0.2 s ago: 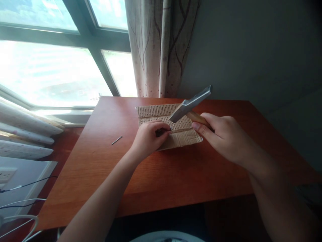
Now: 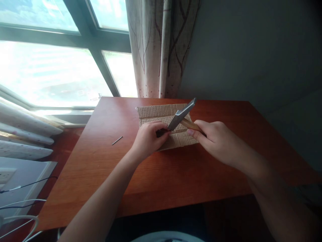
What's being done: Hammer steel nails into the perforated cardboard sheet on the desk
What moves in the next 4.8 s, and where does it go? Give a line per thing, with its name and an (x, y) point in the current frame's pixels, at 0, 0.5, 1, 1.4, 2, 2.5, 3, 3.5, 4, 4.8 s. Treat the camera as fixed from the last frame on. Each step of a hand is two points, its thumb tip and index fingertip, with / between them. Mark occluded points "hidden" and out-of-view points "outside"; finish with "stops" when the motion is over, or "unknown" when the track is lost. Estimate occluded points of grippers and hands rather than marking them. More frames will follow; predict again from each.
wooden-handled hammer: (195, 128) (197, 126) (197, 128) (197, 124) (193, 129) (192, 131) (228, 117) (250, 121) (260, 124) (258, 124)
steel nail: (117, 141) (117, 141) (117, 141) (117, 141) (117, 141) (117, 141) (117, 141) (117, 141) (117, 141) (154, 130)
left hand: (168, 133)/(170, 134) (168, 133)/(170, 134) (165, 138)/(167, 129) (163, 140)/(162, 132) (163, 141)/(162, 132) (163, 141)/(162, 132) (163, 141)/(162, 132) (145, 126)/(147, 122) (121, 139)/(119, 136) (152, 130)/(149, 127)
right hand: (190, 130)/(202, 139) (190, 130)/(203, 138) (191, 132)/(201, 140) (190, 128)/(201, 135) (188, 133)/(198, 140) (187, 135)/(196, 141) (212, 114)/(219, 125) (237, 112)/(237, 130) (250, 114)/(246, 132) (243, 115)/(243, 133)

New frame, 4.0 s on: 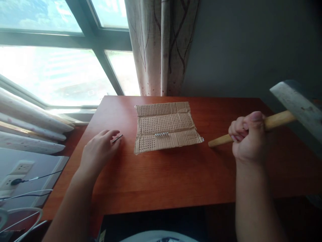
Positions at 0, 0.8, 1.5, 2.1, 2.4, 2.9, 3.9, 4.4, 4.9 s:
wooden-handled hammer: (268, 123) (265, 124) (259, 123) (258, 123) (258, 124) (257, 124) (257, 124) (256, 126) (219, 130)
steel nail: (117, 139) (150, 128) (169, 129) stops
left hand: (121, 137)/(120, 134) (148, 128)/(145, 126) (169, 129)/(169, 131) stops
right hand: (255, 112)/(251, 133) (246, 113)/(247, 133) (240, 114)/(243, 133) (240, 114)/(243, 133) (239, 114)/(243, 132) (239, 114)/(242, 133) (238, 115)/(243, 134) (236, 117)/(240, 135) (204, 129)/(209, 136)

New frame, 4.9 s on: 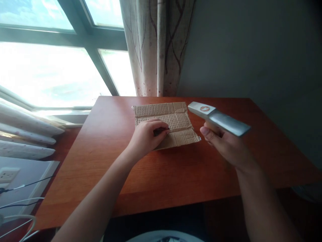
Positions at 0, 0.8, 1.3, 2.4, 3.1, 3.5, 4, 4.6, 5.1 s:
wooden-handled hammer: (215, 129) (192, 124) (196, 119) (193, 127) (193, 128) (192, 127) (191, 128) (190, 131) (212, 120)
left hand: (167, 131)/(168, 132) (167, 132)/(169, 133) (167, 132)/(169, 133) (163, 135)/(170, 128) (163, 135)/(168, 126) (163, 135)/(168, 126) (165, 138)/(168, 126) (166, 138)/(167, 127) (164, 135)/(167, 126)
right hand: (202, 129)/(206, 135) (184, 127)/(197, 135) (187, 124)/(201, 132) (187, 131)/(197, 138) (186, 130)/(197, 138) (186, 131)/(196, 138) (185, 130)/(195, 138) (184, 133)/(193, 140) (202, 121)/(209, 131)

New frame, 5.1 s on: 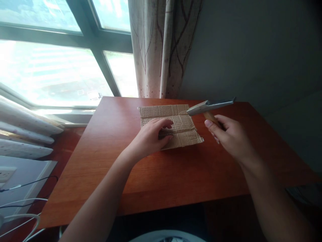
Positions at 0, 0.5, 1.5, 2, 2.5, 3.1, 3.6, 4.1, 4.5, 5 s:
wooden-handled hammer: (215, 122) (228, 139) (207, 136) (204, 135) (203, 134) (201, 123) stops
perforated cardboard sheet: (169, 126) (169, 126) (169, 126) (169, 126) (169, 126) (170, 127) (167, 126) (167, 126) (167, 126) (183, 121)
left hand: (168, 135)/(172, 127) (132, 120)/(130, 114) (143, 126)/(141, 124) (143, 126)/(141, 124) (142, 126)/(141, 125) (144, 127)/(141, 133) (142, 125)/(138, 132) (142, 123)/(146, 124) (149, 129)/(151, 124) (166, 128)/(166, 124)
right hand: (206, 122)/(212, 132) (216, 126)/(219, 122) (198, 125)/(200, 124) (196, 123)/(198, 123) (194, 122)/(196, 123) (192, 123)/(189, 124) (189, 124)/(188, 125) (204, 128)/(189, 128) (191, 139)/(179, 134) (197, 139)/(189, 134)

